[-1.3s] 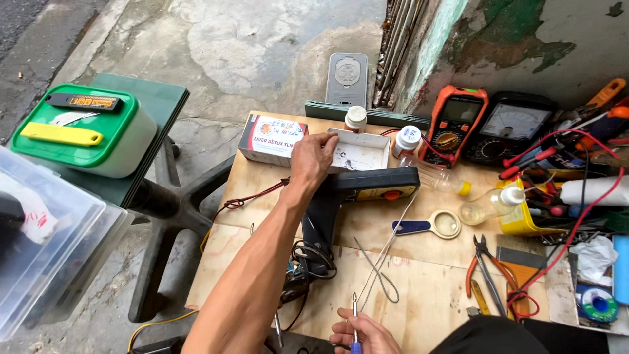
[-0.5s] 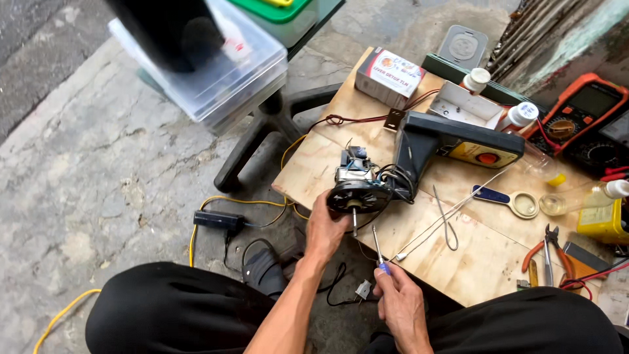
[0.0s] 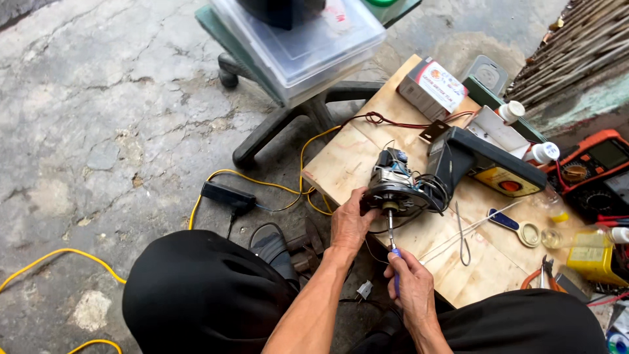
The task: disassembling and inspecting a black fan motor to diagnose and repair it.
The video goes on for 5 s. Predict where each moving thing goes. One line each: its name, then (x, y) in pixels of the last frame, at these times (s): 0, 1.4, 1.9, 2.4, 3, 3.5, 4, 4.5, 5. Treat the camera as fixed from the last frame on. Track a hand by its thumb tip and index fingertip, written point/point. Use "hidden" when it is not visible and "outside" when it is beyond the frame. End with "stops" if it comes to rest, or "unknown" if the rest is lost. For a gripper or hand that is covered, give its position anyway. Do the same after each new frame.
purple-handled screwdriver: (395, 253) (396, 254) (391, 255) (387, 254) (384, 260) (384, 261) (382, 255) (387, 257) (382, 259)
left hand: (376, 213)/(368, 189) (377, 212)/(368, 188) (369, 212)/(368, 188) (367, 214)/(369, 187) (372, 216)/(368, 210) (387, 238)/(386, 237) (396, 231)/(385, 234) (394, 231)/(386, 234) (388, 226)/(387, 233)
right hand: (391, 253)/(384, 251) (399, 250)/(383, 245) (394, 247)/(378, 244) (380, 248)/(389, 250) (381, 244)/(374, 254) (384, 252)/(382, 254) (369, 269)/(378, 273) (383, 263)/(382, 264) (386, 246)/(380, 249)

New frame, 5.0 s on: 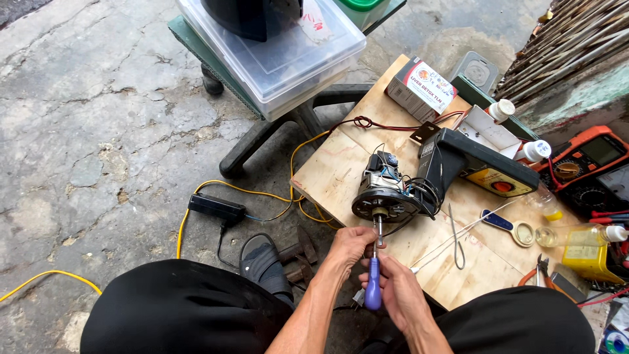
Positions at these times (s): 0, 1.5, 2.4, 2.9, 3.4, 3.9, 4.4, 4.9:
purple-handled screwdriver: (374, 266) (369, 265) (374, 267) (380, 269) (380, 247) (440, 234) (461, 265) (461, 265)
left hand: (379, 231)/(378, 239) (375, 216)/(371, 228) (381, 226)/(378, 231) (377, 223)/(377, 221) (374, 217)/(374, 220) (369, 226)/(368, 223) (432, 174)/(426, 169) (499, 114)/(491, 120)
right hand: (377, 254)/(371, 257) (365, 237)/(361, 242) (374, 241)/(373, 243) (370, 248)/(376, 253) (377, 248)/(381, 257) (436, 247)/(439, 245) (437, 226)/(431, 212) (440, 229)/(447, 224)

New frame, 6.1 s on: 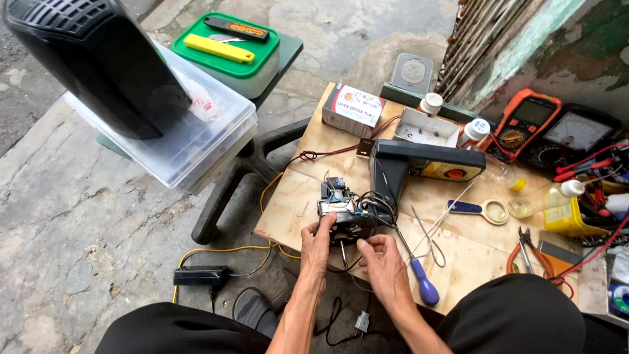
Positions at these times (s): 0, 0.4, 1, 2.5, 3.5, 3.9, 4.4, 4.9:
fan motor with black mounting base: (340, 207) (341, 208) (342, 209) (340, 214) (317, 199) (261, 181) (286, 131) (337, 150)
round black vented motor cover: (346, 229) (346, 229) (348, 234) (446, 255) (465, 251) stops
left hand: (330, 213)/(322, 225) (326, 213)/(323, 223) (341, 212)/(324, 229) (337, 216)/(333, 227) (300, 216)/(297, 202) (272, 213)/(231, 186) (264, 139)/(270, 111) (378, 193)/(320, 138)
right hand: (363, 239)/(369, 238) (362, 243)/(373, 233) (368, 231)/(364, 226) (405, 228)/(413, 216) (383, 203)/(383, 177) (346, 210)/(323, 198) (314, 214)/(280, 203) (344, 207)/(327, 206)

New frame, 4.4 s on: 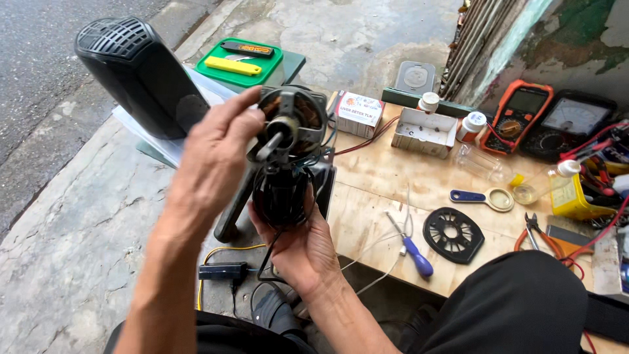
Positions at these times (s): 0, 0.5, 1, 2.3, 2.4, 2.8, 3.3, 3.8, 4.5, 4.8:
fan motor with black mounting base: (288, 126) (341, 144) (355, 137) (377, 141) (377, 142) (367, 139) (365, 138) (369, 143) (376, 148) (378, 149)
thin white cable: (378, 246) (378, 246) (378, 246) (378, 254) (384, 252) (386, 252) (380, 244) (357, 245) (323, 300) (323, 300)
small gray wire loop: (408, 216) (408, 216) (408, 216) (408, 216) (424, 214) (402, 230) (399, 209) (414, 194) stops
left hand: (257, 114)/(264, 98) (366, 170)/(316, 129) (373, 150)/(342, 127) (376, 165)/(364, 121) (376, 166)/(364, 121) (369, 164)/(353, 120) (367, 163)/(350, 122) (368, 166)/(353, 124) (380, 175)/(361, 135) (386, 176)/(362, 135)
right hand: (310, 188)/(282, 183) (344, 193)/(329, 193) (345, 195)/(331, 195) (402, 251)/(393, 241) (414, 248)/(403, 237) (414, 236)/(408, 228) (396, 230)/(397, 227) (434, 183)/(427, 186) (361, 298)/(352, 295) (410, 189)/(403, 181)

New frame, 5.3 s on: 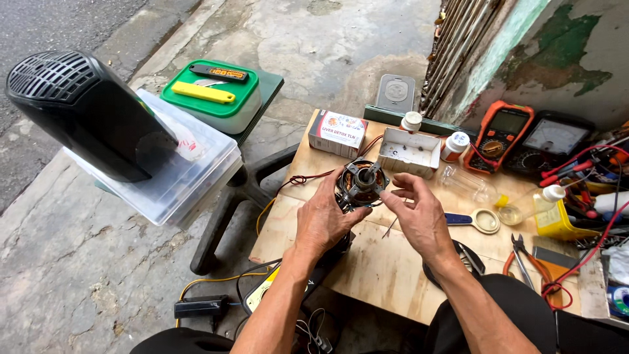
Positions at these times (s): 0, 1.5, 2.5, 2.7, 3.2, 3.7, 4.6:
round black vented motor cover: (455, 264) (457, 264) (436, 261) (429, 255) (432, 121) (411, 142) (411, 142)
left hand: (370, 210)/(342, 167) (374, 209)/(344, 169) (364, 198)/(337, 163) (364, 198)/(337, 163) (364, 201)/(338, 163) (364, 200)/(338, 166) (373, 209)/(345, 171)
right hand: (378, 194)/(393, 174) (468, 273)/(484, 243) (436, 275)/(455, 246) (432, 263)/(455, 238) (450, 132)/(452, 130) (444, 145)/(447, 137) (369, 212)/(392, 180)

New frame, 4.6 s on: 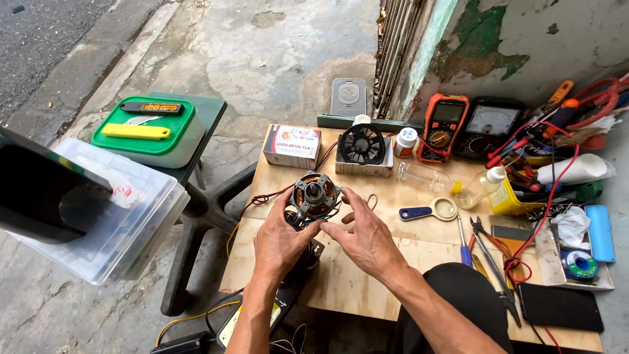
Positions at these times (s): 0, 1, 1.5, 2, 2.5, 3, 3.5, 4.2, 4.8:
fan motor with black mounting base: (314, 196) (315, 196) (316, 196) (316, 196) (314, 197) (311, 196) (289, 179) (283, 175) (289, 179)
left hand: (326, 223)/(295, 187) (326, 221)/(294, 187) (327, 221)/(295, 187) (327, 223)/(295, 187) (321, 220)/(295, 189) (305, 211)/(286, 184) (280, 184)/(269, 172) (242, 184)/(240, 187) (286, 231)/(273, 223)
right hand: (321, 227)/(341, 189) (320, 222)/(341, 189) (319, 223)/(341, 189) (319, 222)/(341, 189) (306, 210)/(341, 192) (318, 226)/(337, 184) (283, 207)/(311, 168) (275, 200)/(302, 162) (282, 203)/(308, 165)

